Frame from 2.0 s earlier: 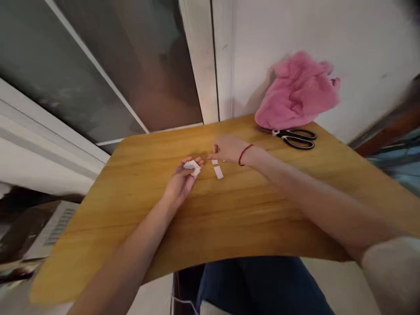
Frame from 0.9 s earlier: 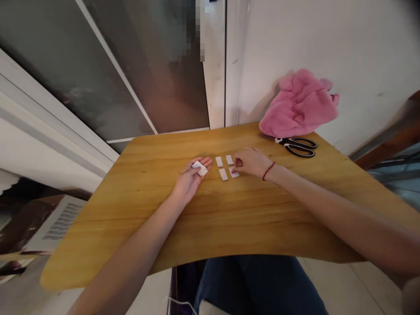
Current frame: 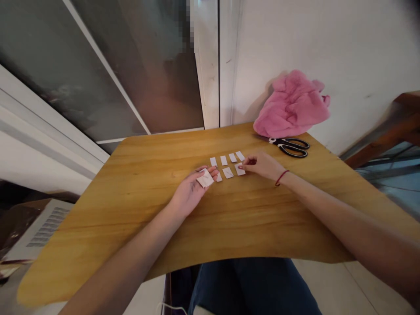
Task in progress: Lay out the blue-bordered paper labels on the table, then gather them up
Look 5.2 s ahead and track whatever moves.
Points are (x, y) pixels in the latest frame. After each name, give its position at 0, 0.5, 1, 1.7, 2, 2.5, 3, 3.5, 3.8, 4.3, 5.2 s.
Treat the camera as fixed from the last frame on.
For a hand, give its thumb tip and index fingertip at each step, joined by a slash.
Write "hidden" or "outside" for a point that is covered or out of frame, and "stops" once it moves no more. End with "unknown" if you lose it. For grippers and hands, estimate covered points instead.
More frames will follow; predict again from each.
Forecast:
stack of paper labels: (205, 179) (216, 181) (216, 183) (212, 181) (217, 185) (197, 173) (212, 185) (204, 177) (217, 187) (207, 182) (216, 190)
blue-bordered paper label: hidden hidden hidden hidden hidden hidden (227, 183) (236, 191) stops
left hand: (206, 173)/(207, 167) (220, 179)/(215, 169) (222, 181)/(215, 176) (219, 178)/(212, 173) (222, 180)/(217, 176) (200, 170)/(198, 163) (219, 180)/(214, 175) (206, 170)/(204, 169) (221, 184)/(218, 175) (213, 178)/(211, 171) (225, 187)/(221, 178)
right hand: (238, 166)/(244, 169) (227, 172)/(229, 173) (224, 175)/(227, 180) (244, 160)/(249, 163) (223, 176)/(230, 182) (219, 188)/(229, 188) (225, 172)/(232, 178) (230, 183)/(236, 179) (225, 175)/(228, 179) (244, 180)/(251, 181) (225, 183)/(231, 185)

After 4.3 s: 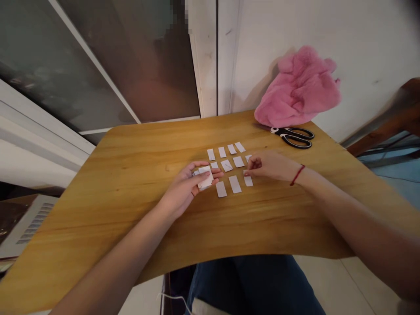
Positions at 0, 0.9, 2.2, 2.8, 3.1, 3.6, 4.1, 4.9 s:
stack of paper labels: (204, 177) (215, 185) (210, 180) (215, 182) (219, 189) (216, 189) (213, 183) (221, 200)
blue-bordered paper label: hidden hidden (242, 146) (247, 144) (251, 145) stops
blue-bordered paper label: hidden hidden hidden hidden (228, 180) (233, 164) (262, 158) (262, 158)
left hand: (211, 172)/(209, 164) (225, 182)/(220, 172) (217, 174)/(214, 165) (221, 178)/(218, 167) (229, 183)/(223, 172) (229, 181)/(222, 172) (218, 183)/(218, 167) (239, 194)/(231, 183)
right hand: (244, 173)/(251, 174) (224, 178)/(231, 179) (245, 139)/(249, 143) (240, 143)/(245, 148) (229, 178)/(235, 179) (239, 162)/(238, 164) (262, 158)/(267, 160) (232, 187)/(234, 191)

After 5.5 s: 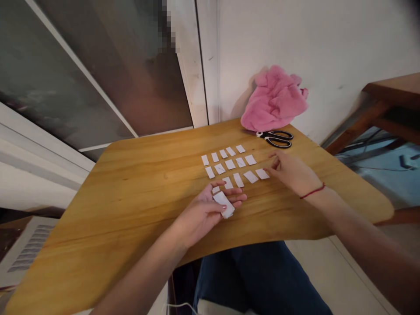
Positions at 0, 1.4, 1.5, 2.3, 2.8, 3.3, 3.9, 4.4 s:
stack of paper labels: (224, 205) (203, 239) (200, 235) (222, 240) (218, 251) (228, 252) (226, 252) (223, 254)
blue-bordered paper label: hidden (231, 208) (227, 206) (228, 212) (228, 216) stops
blue-bordered paper label: hidden hidden hidden (233, 215) (243, 206) stops
left hand: (228, 212)/(225, 184) (210, 232)/(197, 223) (206, 229)/(193, 222) (224, 226)/(218, 215) (219, 239)/(211, 220) (232, 240)/(220, 224) (228, 239)/(218, 226) (225, 240)/(214, 226)
right hand: (266, 169)/(267, 161) (234, 207)/(241, 217) (229, 208)/(237, 214) (236, 210)/(242, 220) (241, 203)/(245, 200) (256, 197)/(257, 200) (255, 197)/(253, 198) (242, 234)/(234, 215)

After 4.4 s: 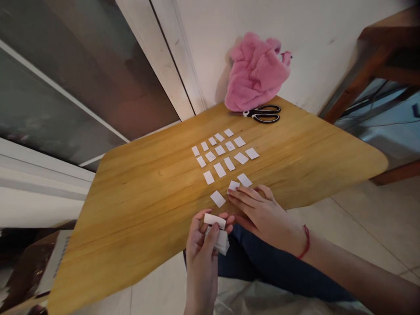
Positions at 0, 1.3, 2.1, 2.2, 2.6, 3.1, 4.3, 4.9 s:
stack of paper labels: (217, 233) (238, 237) (223, 234) (226, 232) (230, 235) (225, 234) (229, 238) (229, 241)
blue-bordered paper label: hidden (232, 217) (256, 179) stops
left hand: (216, 220)/(208, 210) (241, 218)/(225, 200) (223, 225)/(217, 205) (227, 223)/(218, 204) (232, 221)/(218, 202) (227, 222)/(215, 205) (223, 228)/(219, 224) (200, 206)/(193, 207)
right hand: (235, 213)/(226, 196) (236, 213)/(236, 216) (254, 179)/(254, 177) (244, 199)/(243, 199) (234, 226)/(239, 226) (268, 168)/(277, 174) (228, 240)/(224, 254) (229, 238)/(226, 251)

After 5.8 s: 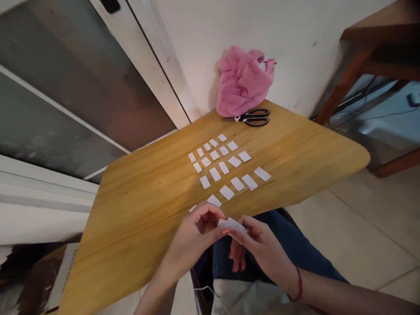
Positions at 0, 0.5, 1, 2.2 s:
stack of paper labels: (234, 229) (239, 237) (241, 239) (241, 254)
blue-bordered paper label: (225, 224) (190, 194) stops
left hand: (232, 226)/(224, 221) (189, 189)/(184, 190) (236, 231)/(231, 229) (227, 226)/(220, 228)
right hand: (229, 226)/(231, 236) (233, 235)/(237, 247) (230, 236)/(239, 250) (228, 245)/(242, 261)

